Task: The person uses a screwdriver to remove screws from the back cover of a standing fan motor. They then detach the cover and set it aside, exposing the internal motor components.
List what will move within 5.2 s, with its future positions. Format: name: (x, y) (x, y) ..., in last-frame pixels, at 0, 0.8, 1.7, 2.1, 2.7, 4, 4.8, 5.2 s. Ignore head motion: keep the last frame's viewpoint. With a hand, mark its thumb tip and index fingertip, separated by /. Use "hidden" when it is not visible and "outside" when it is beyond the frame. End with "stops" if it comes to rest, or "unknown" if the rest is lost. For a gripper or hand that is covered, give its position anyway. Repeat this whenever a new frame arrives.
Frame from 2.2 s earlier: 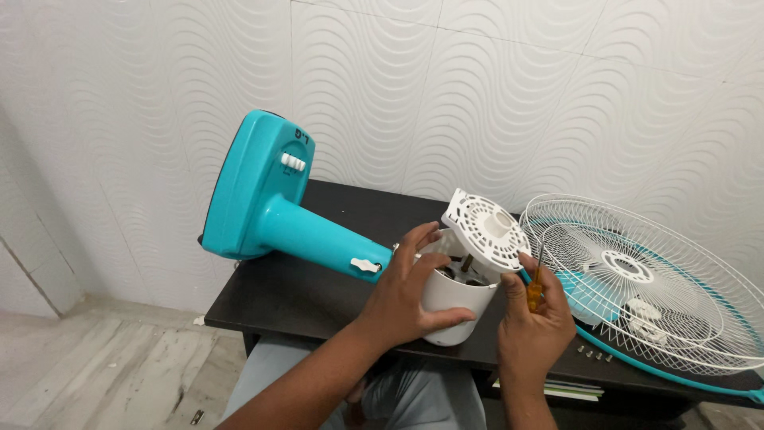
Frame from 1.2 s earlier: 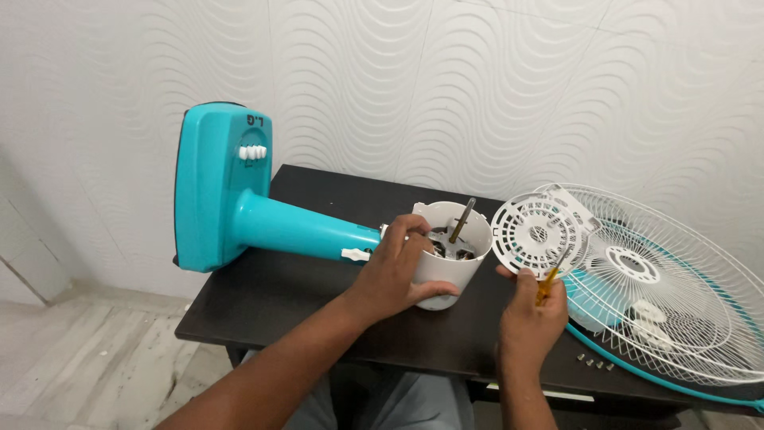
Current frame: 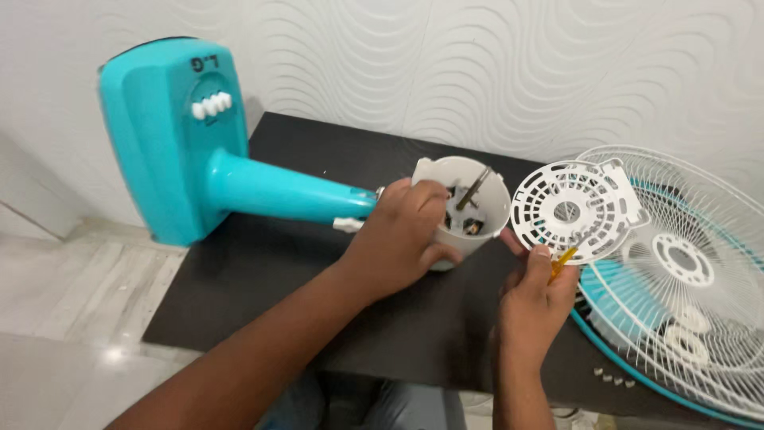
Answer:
teal fan stand with motor: (257, 188) (282, 191) (283, 191) (274, 201) (278, 195) (273, 207) (278, 216) (262, 204)
round white perforated cover plate: (571, 211) (492, 243) (515, 230) (659, 226) (599, 240) (580, 215) stops
white cylindrical motor housing: (460, 209) (436, 202) (435, 203) (432, 210) (433, 207) (427, 223) (434, 263) (419, 247)
yellow-handled screwdriver: (565, 258) (494, 266) (505, 283) (667, 272) (656, 259) hidden (474, 254) (463, 258)
left hand: (454, 262)/(438, 217) (435, 230)/(423, 197) (436, 236)/(420, 203) (430, 253)/(415, 228) (431, 254)/(415, 231) (369, 254)/(354, 213) (369, 266)/(361, 237) (358, 251)/(351, 225)
right hand: (538, 251)/(534, 251) (479, 263)/(473, 270) (492, 276)/(483, 282) (638, 271)/(623, 287) (628, 259)/(652, 282) (450, 245)/(445, 241) (471, 264)/(466, 251) (450, 258)/(455, 244)

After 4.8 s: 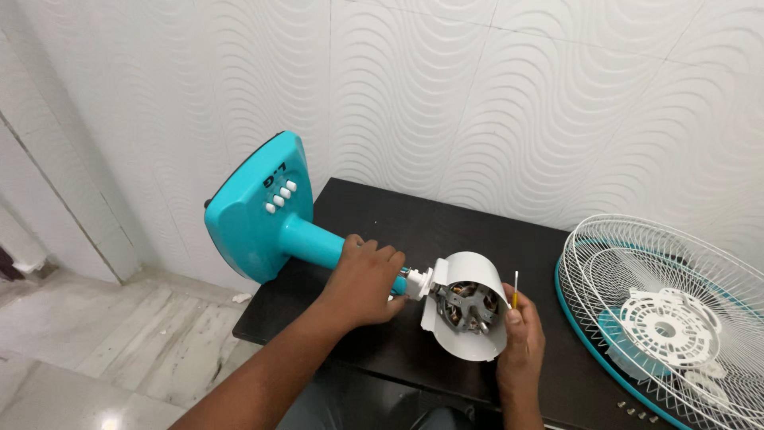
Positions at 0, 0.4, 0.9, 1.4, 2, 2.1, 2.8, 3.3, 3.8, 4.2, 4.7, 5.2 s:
teal fan stand with motor: (313, 242) (299, 231) (285, 244) (287, 244) (284, 257) (284, 256) (282, 259) (280, 260) (281, 258) (279, 261) (278, 270) (274, 268)
white cylindrical motor housing: (469, 303) (457, 286) (437, 274) (440, 275) (438, 279) (438, 277) (432, 272) (434, 271) (435, 262) (482, 245) (575, 271) outside
yellow-handled screwdriver: (514, 299) (503, 302) (483, 303) (482, 303) (482, 309) (482, 306) (483, 322) (484, 313) (474, 303) (509, 317) (562, 339) outside
left hand: (401, 302)/(394, 271) (390, 286)/(385, 259) (373, 284)/(372, 260) (381, 303)/(383, 266) (374, 293)/(377, 279) (374, 293)/(377, 279) (364, 300)/(374, 283) (365, 299)/(376, 281) (368, 297)/(376, 279) (367, 298)/(375, 280) (360, 315)/(379, 290) (363, 310)/(374, 287)
right hand: (512, 311)/(505, 292) (488, 304)/(494, 285) (460, 305)/(481, 282) (473, 310)/(480, 289) (470, 325)/(474, 287) (469, 325)/(476, 287) (464, 327)/(473, 334) (480, 327)/(476, 291) (452, 289)/(452, 289) (495, 265)/(471, 273) (541, 312)/(549, 302) outside

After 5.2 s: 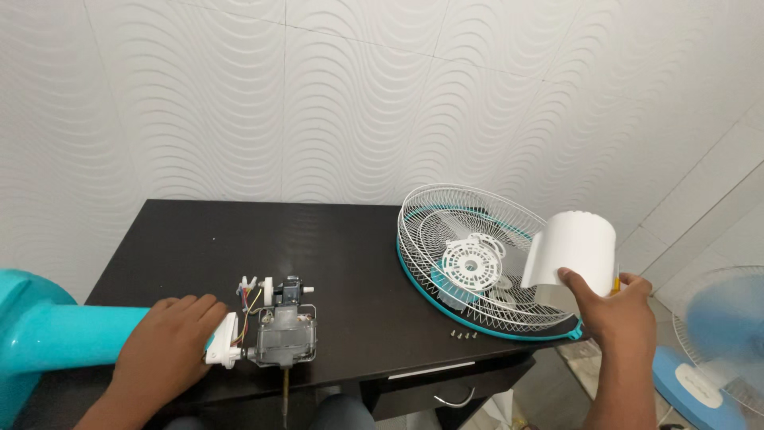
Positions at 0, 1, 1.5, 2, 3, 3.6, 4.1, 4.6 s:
teal fan stand with motor: (78, 336) (106, 289) (180, 242) (172, 211) (179, 249) (224, 214) (231, 216) (221, 248)
white cylindrical motor housing: (573, 253) (566, 248) (507, 229) stops
yellow-handled screwdriver: (617, 283) (629, 263) (415, 285) (383, 294) (377, 301) (364, 293) (361, 294) (361, 326)
left hand: (215, 348)/(222, 320) (234, 310)/(243, 280) (285, 273)/(289, 259) (277, 250)/(282, 234) (268, 284)/(285, 261) (282, 266)/(302, 262) (270, 267)/(310, 257) (252, 304)/(233, 272)
right hand: (559, 274)/(622, 285) (586, 256)/(614, 259) (397, 283)/(406, 270) (370, 295)/(385, 273) (364, 301)/(370, 297) (353, 290)/(354, 287) (344, 295)/(354, 283) (336, 329)/(348, 317)

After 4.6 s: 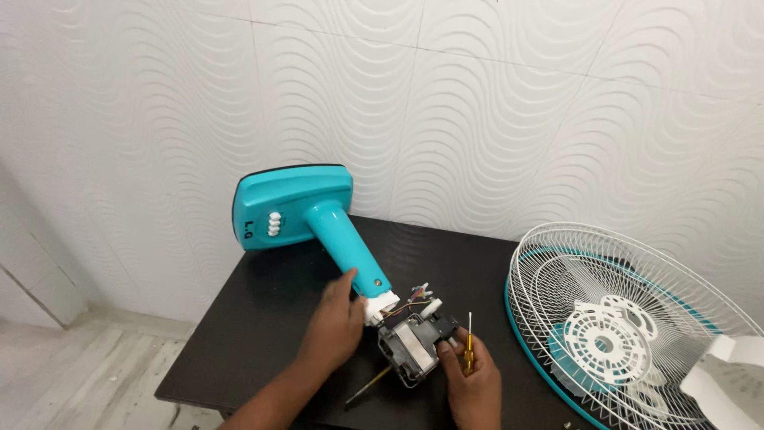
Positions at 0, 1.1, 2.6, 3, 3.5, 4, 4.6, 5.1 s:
teal fan stand with motor: (344, 242) (318, 276) (327, 236) stops
yellow-handled screwdriver: (469, 346) outside outside (352, 429) (347, 425) (347, 420) (347, 418) (338, 420)
left hand: (365, 301)/(351, 266) (330, 348)/(322, 305) (322, 295)/(347, 310) (324, 292)/(349, 308) (325, 293)/(346, 308) (326, 292)/(347, 306) (333, 294)/(347, 310) (334, 296)/(350, 308)
right hand: (443, 344)/(455, 333) (350, 422)/(381, 397) outside/(350, 416) outside/(355, 415) outside/(351, 413) outside/(355, 409) outside/(356, 402) (343, 413)/outside

